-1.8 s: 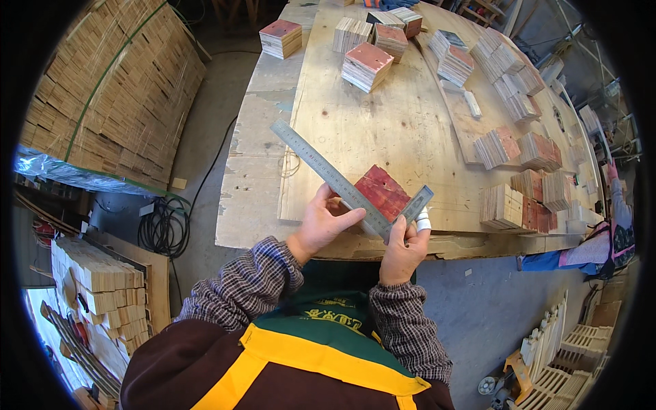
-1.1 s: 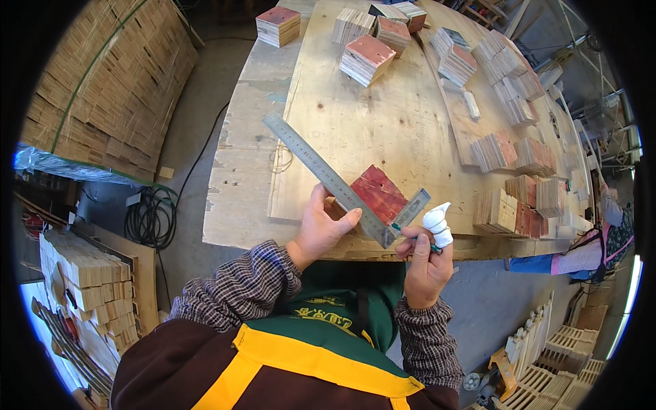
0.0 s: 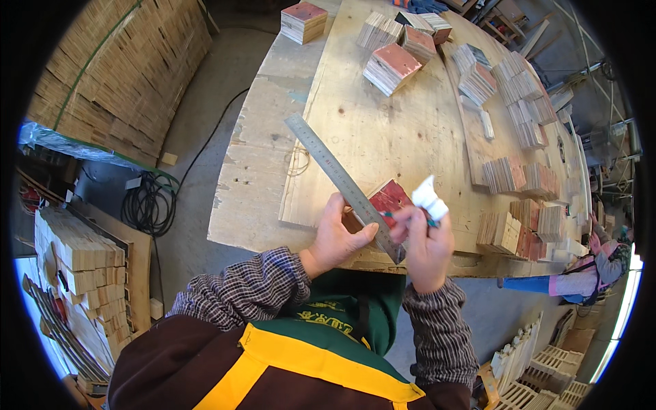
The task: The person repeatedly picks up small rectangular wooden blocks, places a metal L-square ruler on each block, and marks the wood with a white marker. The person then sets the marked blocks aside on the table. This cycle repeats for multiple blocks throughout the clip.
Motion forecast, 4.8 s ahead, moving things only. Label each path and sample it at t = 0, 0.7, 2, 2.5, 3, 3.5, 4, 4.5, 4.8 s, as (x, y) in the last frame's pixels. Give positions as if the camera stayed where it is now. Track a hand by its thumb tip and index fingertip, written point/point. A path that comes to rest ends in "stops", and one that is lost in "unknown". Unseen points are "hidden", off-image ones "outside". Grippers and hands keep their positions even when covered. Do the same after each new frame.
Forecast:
metal L-square ruler: (357, 198) (356, 198) (357, 203) (356, 201) (342, 188) (277, 172) (271, 171) stops
green pencil: (408, 218) (421, 231) (421, 231) (415, 180) (459, 251) (500, 254) (529, 255) (548, 256) (525, 257)
plywood block with deep red top: (386, 205) (390, 208) (390, 208) (382, 208) (388, 214) (383, 214) (510, 224) (541, 236) (544, 237)
left hand: (376, 226)/(360, 201) (376, 226)/(361, 201) (372, 222)/(359, 192) (370, 220)/(358, 184) (337, 191)/(349, 191) (273, 165)/(281, 177) (269, 163)/(276, 180) stops
right hand: (417, 214)/(416, 201) (426, 215)/(422, 206) (421, 215)/(420, 204) (413, 177)/(410, 163) (445, 255)/(460, 245) (360, 243)/(420, 218) (494, 244)/(532, 235) (539, 240)/(558, 252) (514, 250)/(537, 249)

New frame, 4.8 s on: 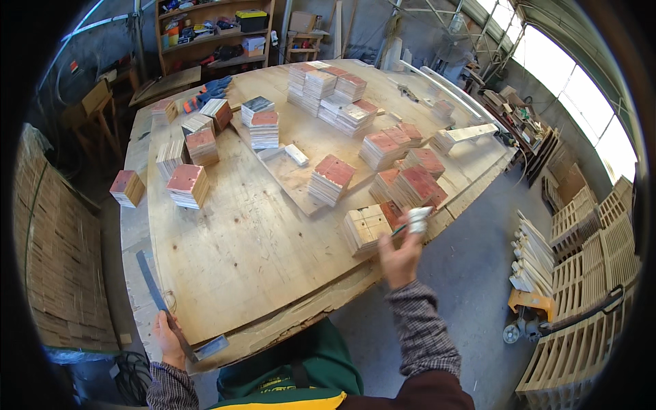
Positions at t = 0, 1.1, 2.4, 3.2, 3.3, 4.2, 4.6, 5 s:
green pencil: (401, 229) (452, 219) hidden hidden hidden hidden hidden hidden
plywood block with deep red top: (418, 191) (418, 191) (405, 171) (371, 181) (370, 182) (369, 190) stops
right hand: (383, 234)/(408, 211) (435, 214)/(451, 209) (398, 180)/(431, 158) (362, 193)/(399, 176) (363, 197)/(397, 178) (315, 180)/(338, 162) (370, 177)/(380, 172) (447, 208)/(448, 203)

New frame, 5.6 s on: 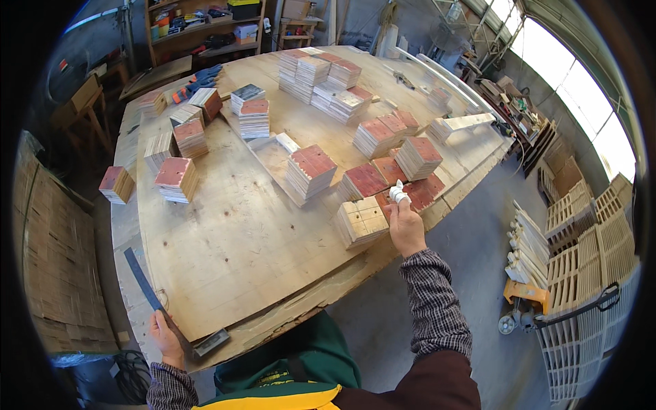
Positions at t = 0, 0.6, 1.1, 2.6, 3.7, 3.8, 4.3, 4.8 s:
metal L-square ruler: (159, 310) (161, 311) (160, 311) (196, 312) (200, 327) stops
plywood block with red top: (311, 171) (303, 170) (322, 197) (329, 198) stops
left hand: (156, 312)/(166, 317) (158, 312)/(169, 319) (157, 313)/(168, 319) (190, 318)/(204, 326) stops
right hand: (392, 207)/(394, 199) (300, 175)/(323, 154) (318, 204)/(344, 175) (282, 326)/(289, 304) (254, 376)/(248, 360) (256, 373)/(250, 359) (263, 366)/(261, 357) (265, 363)/(264, 355)

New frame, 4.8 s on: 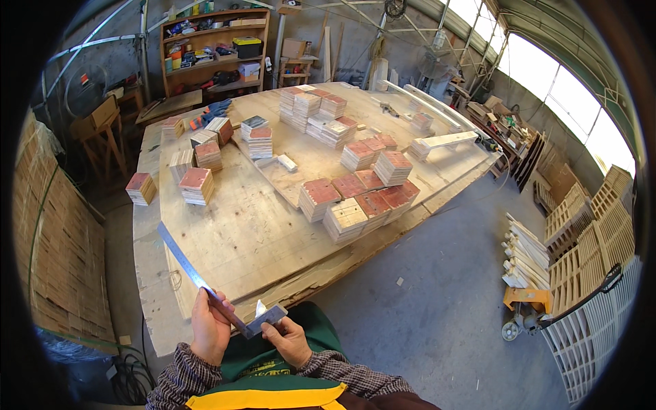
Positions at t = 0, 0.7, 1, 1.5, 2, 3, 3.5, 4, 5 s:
metal L-square ruler: (206, 291) (268, 252) (297, 237) (288, 240) (286, 209) (278, 219) (292, 215) (298, 253) (289, 260)
plywood block with black and maroon faces: (203, 138) (203, 138) (203, 138) (203, 138) (203, 138) (195, 123) (196, 211) (225, 270) (224, 268)
left hand: (200, 289)/(211, 293) (218, 284)/(219, 273) (199, 233)/(181, 221) (208, 181)/(188, 165) (210, 159)/(196, 144) (199, 122)/(181, 113) (171, 208)/(200, 202) (202, 283)/(228, 273) (210, 262)/(206, 265)
right hand: (262, 328)/(262, 323) (309, 275)/(306, 276) (334, 261)/(329, 264) (324, 256)/(317, 258) (303, 242)/(290, 245) (296, 253)/(284, 254) (314, 255)/(305, 254) (328, 291)/(318, 290) (323, 291)/(314, 291)

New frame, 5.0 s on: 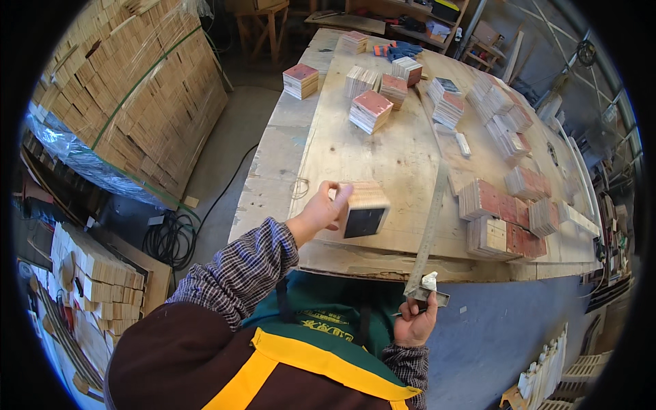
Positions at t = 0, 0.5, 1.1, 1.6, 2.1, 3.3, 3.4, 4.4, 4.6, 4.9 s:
metal L-square ruler: (427, 241) (431, 243) (433, 233) (429, 242) (423, 243) (448, 244) (447, 243) (446, 241) stops
green pencil: hidden hidden hidden (414, 312) (431, 307) (439, 319) stops
plywood block with black and maroon faces: (362, 208) (364, 237) (367, 222) (373, 214) (375, 212) (373, 186) (371, 185) (382, 199) (383, 211) (384, 213)
left hand: (353, 195)/(342, 193) (354, 258)/(367, 226) (366, 246)/(355, 195) (371, 252)/(347, 205) (369, 241)/(358, 202) (357, 182)/(367, 206) (352, 178)/(366, 205) (371, 231)/(358, 180) (364, 236)/(365, 193) (361, 232)/(370, 215)
right hand: (435, 290)/(428, 284) (436, 281)/(425, 285) (443, 290)/(437, 284) (437, 292)/(430, 286) (449, 287)/(440, 282) (460, 299)/(450, 295) (460, 299)/(450, 295) (457, 296)/(449, 295) stops

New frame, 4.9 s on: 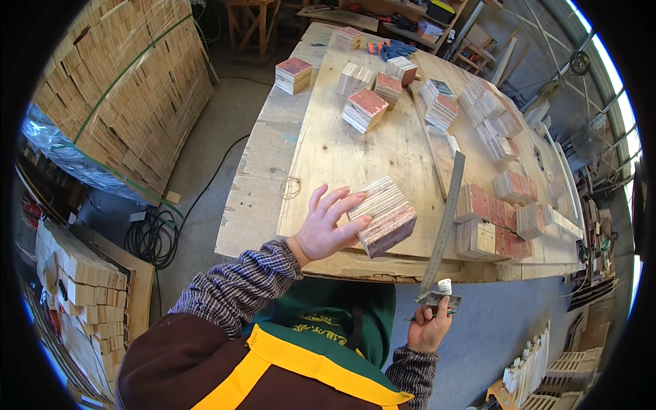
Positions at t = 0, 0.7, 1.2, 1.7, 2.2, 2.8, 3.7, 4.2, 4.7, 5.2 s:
metal L-square ruler: (442, 241) (412, 223) (371, 210) (360, 204) stops
green pencil: (430, 316) (423, 295) (411, 262) (404, 257) (391, 256) stops
left hand: (357, 235)/(369, 219) (357, 249)/(355, 199) (352, 235)/(349, 200) (357, 227)/(355, 204) (358, 228)/(355, 205) (356, 224)/(353, 209) (361, 239)/(360, 201) (363, 238)/(361, 201) (362, 239)/(361, 201) (366, 220)/(361, 205)
right hand: (449, 296)/(442, 294) (434, 273)/(432, 276) (403, 244)/(402, 248) (394, 238)/(397, 242) (380, 239)/(386, 242) (381, 238)/(386, 242) (383, 238)/(389, 240) (381, 240)/(389, 238) (383, 238)/(390, 241) (380, 237)/(390, 235)

